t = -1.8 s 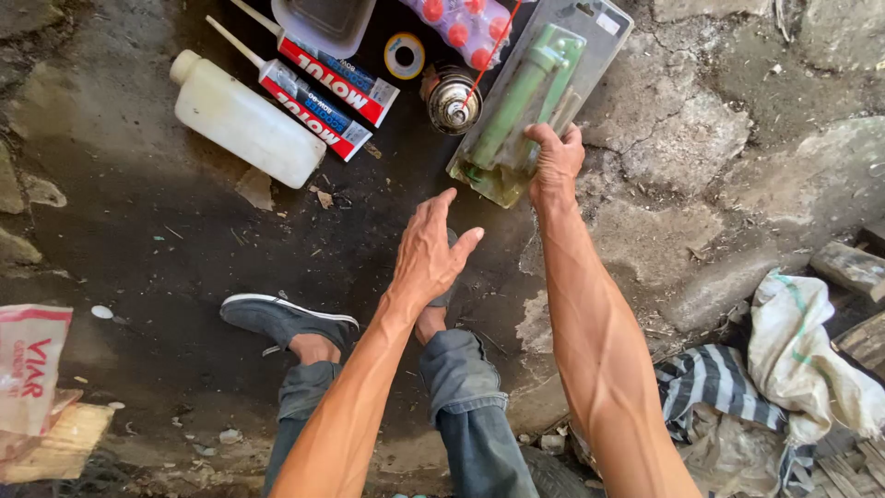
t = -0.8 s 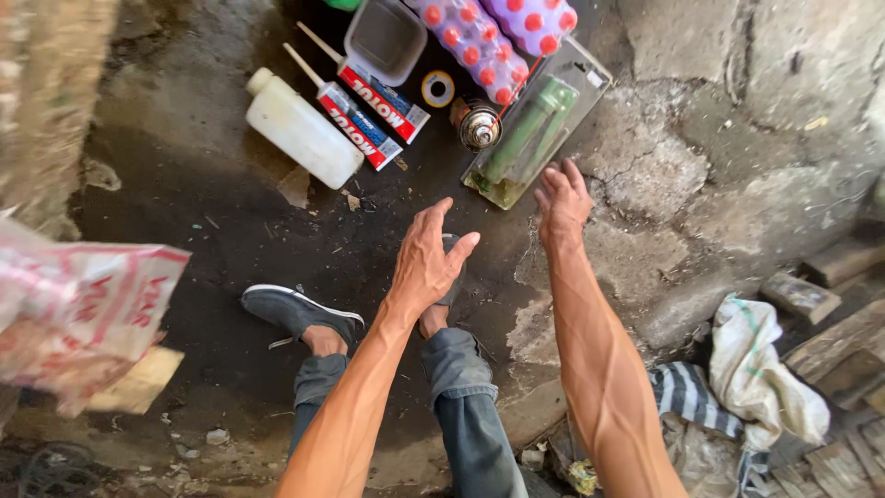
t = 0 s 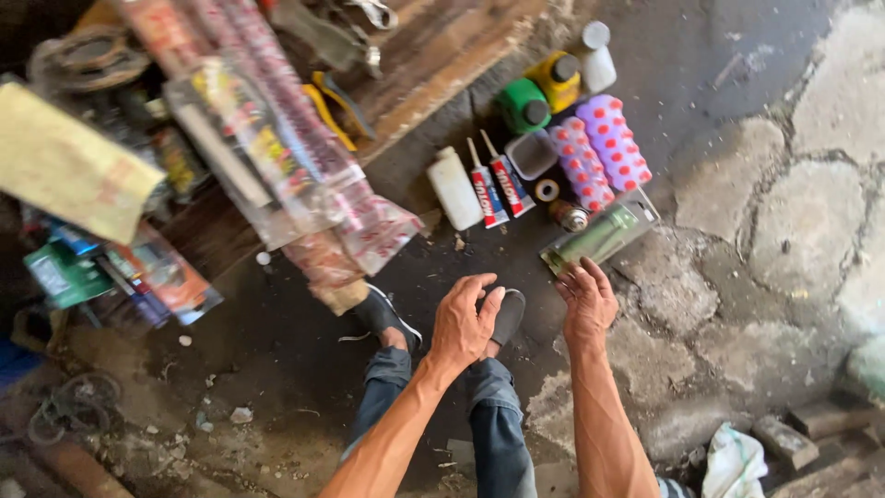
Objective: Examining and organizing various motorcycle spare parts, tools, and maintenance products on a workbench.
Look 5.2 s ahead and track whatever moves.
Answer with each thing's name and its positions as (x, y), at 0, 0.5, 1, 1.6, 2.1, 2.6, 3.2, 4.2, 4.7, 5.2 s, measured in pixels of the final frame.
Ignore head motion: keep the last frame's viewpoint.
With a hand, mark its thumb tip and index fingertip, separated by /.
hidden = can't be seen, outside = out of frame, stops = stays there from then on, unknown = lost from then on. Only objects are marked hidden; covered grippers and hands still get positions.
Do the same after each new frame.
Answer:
clear flat parts packet with yellow lettering: (252, 145) (252, 145) (252, 145) (258, 137) (255, 133) (266, 142) (266, 218) (468, 279) (522, 308) (529, 308)
left hand: (501, 291)/(490, 275) (352, 256)/(351, 248) (280, 232)/(268, 222) (285, 183)/(284, 187) (301, 162)/(266, 165) (311, 177)/(318, 184) (299, 259)/(313, 250) (454, 319)/(445, 279) (490, 352)/(470, 295) (490, 358)/(469, 312)
right hand: (582, 271)/(584, 259) (513, 239)/(516, 223) (392, 203)/(399, 181) (320, 170)/(347, 139) (317, 169)/(338, 148) (322, 172)/(342, 150) (319, 220)/(330, 202) (483, 301)/(489, 270) (521, 319)/(528, 295) (528, 312)/(531, 295)

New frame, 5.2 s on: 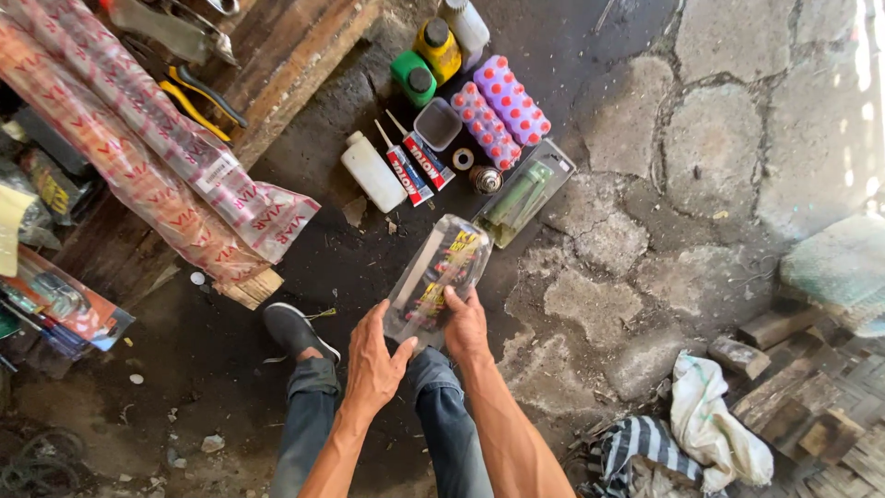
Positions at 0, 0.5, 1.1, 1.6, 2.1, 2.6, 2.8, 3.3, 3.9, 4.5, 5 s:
clear flat parts packet with yellow lettering: (437, 282) (444, 243) (447, 227) (445, 227) stops
yellow Champion gasket packet: (10, 228) (10, 228) (10, 228) (10, 228) (10, 228) (10, 228) (10, 228) (10, 228) outside outside outside
left hand: (412, 340)/(381, 300) (431, 309)/(412, 275) (429, 293)/(413, 265) (433, 285)/(417, 257) (425, 289)/(408, 260) (400, 298)/(387, 275) (370, 310)/(360, 292) (177, 339)/(182, 331) (41, 308)/(42, 312) (17, 320)/(27, 315) outside
right hand: (448, 288)/(449, 272) (457, 251)/(461, 236) (462, 235)/(464, 228) (460, 236)/(462, 227) (472, 245)/(476, 235) (467, 249)/(471, 235) (450, 254)/(454, 239) (353, 262)/(354, 243) (130, 270)/(135, 252) (9, 303)/(30, 261) outside

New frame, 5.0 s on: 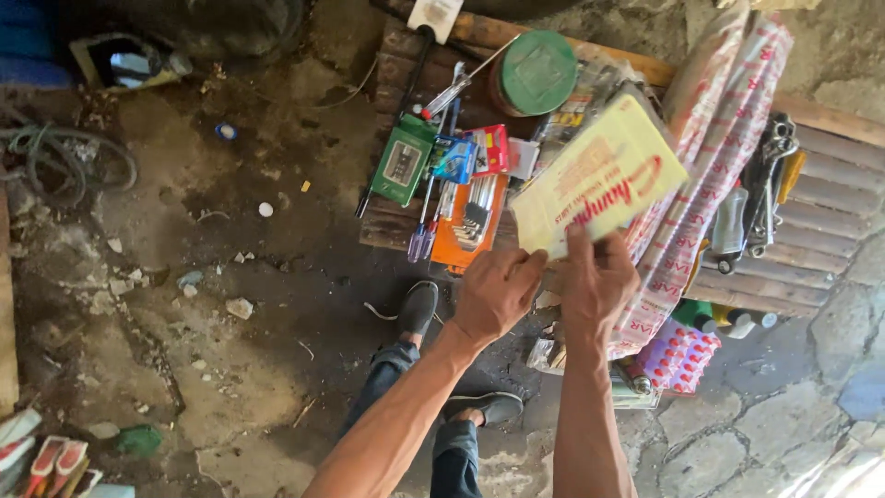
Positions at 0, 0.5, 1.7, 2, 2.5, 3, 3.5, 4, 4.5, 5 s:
yellow Champion gasket packet: (597, 177) (505, 227) (487, 205) stops
left hand: (538, 275)/(546, 256) (456, 303)/(455, 278) (470, 344)/(462, 307) (497, 419)/(490, 381) outside outside outside outside outside outside
right hand: (576, 229)/(577, 238) (500, 261)/(503, 250) (539, 315)/(536, 295) (614, 399)/(603, 367) outside outside outside outside outside outside

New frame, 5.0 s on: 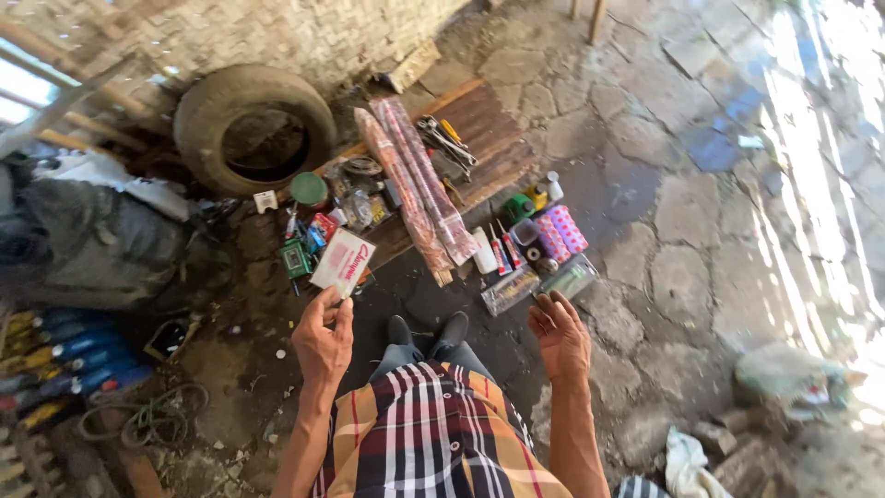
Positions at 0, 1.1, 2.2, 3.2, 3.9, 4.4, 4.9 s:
small black box with white connector: (390, 195) (390, 195) (390, 195) (382, 185) (387, 184) (411, 189) (446, 213)
left hand: (349, 301)/(333, 288) (320, 278)/(312, 273) (350, 191)/(345, 187) (365, 188)/(364, 188) (379, 188)/(374, 189) (419, 188)/(404, 189) (448, 216)/(454, 213)
right hand: (561, 308)/(555, 292) (482, 267)/(478, 258) (386, 187)/(393, 188) (382, 191)/(392, 181) (391, 192)/(403, 194) (410, 203)/(419, 203) (453, 230)/(460, 224)

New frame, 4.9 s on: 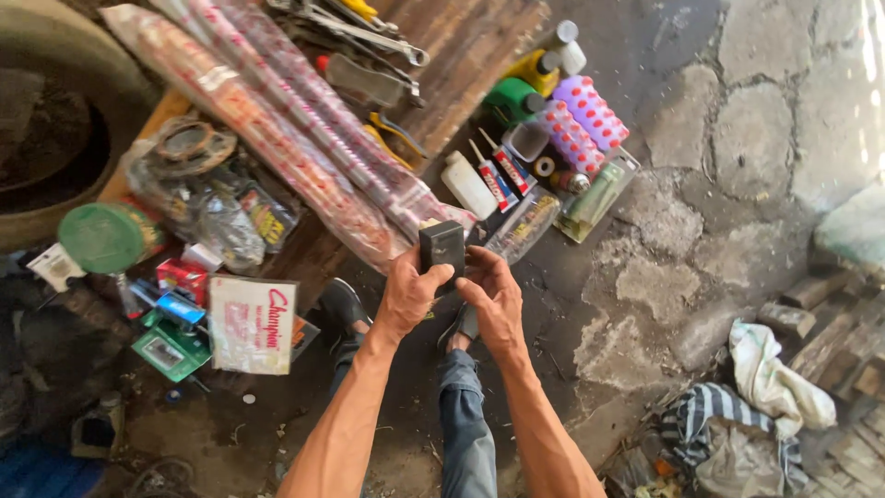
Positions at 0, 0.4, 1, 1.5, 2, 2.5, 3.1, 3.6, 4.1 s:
small black box with white connector: (441, 252) (511, 269) (572, 278) (569, 258) (552, 251) stops
left hand: (448, 266)/(455, 243) (527, 274)/(530, 274) (556, 281)/(550, 286) (546, 267)/(534, 260) (526, 264)/(516, 255) (517, 264)/(506, 256) (521, 263)/(510, 254) (520, 272)/(513, 267) (464, 273)/(464, 268)
right hand: (463, 282)/(469, 251) (505, 304)/(523, 274) (558, 295)/(569, 287) (552, 268)/(564, 270) (532, 260)/(551, 266) (530, 255)/(552, 263) (533, 270)/(549, 277) (544, 274)/(549, 273) (543, 255)/(542, 254)

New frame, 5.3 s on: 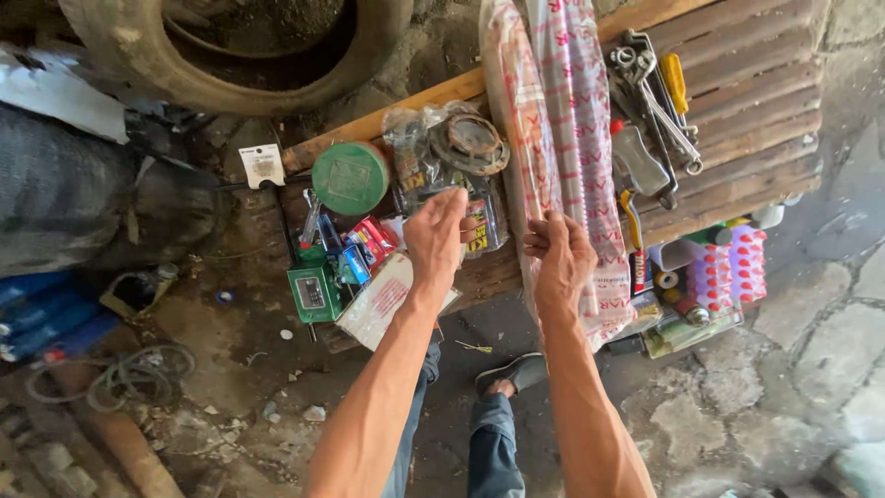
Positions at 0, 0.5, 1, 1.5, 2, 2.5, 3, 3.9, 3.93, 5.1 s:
round rusty metal clutch plate: (469, 142) (468, 142) (467, 143) (480, 161) (518, 227) (582, 278) (606, 293) (674, 362) (678, 366) (643, 421)
left hand: (459, 194)/(460, 192) (458, 162)/(459, 173) (458, 160)/(462, 174) (457, 196)/(463, 208) (495, 262)/(499, 260) (562, 310)/(557, 298) (592, 324)/(587, 312) (653, 384)/(648, 373) (657, 388)/(652, 375) (647, 427)/(641, 409)
right hand: (558, 218)/(548, 216) (526, 188)/(516, 188) (514, 179)/(506, 178) (530, 211)/(519, 205) (559, 284)/(556, 274) (590, 318)/(593, 305) (636, 340)/(626, 331) (683, 392)/(673, 376) (683, 395)/(675, 379) (642, 440)/(642, 430)

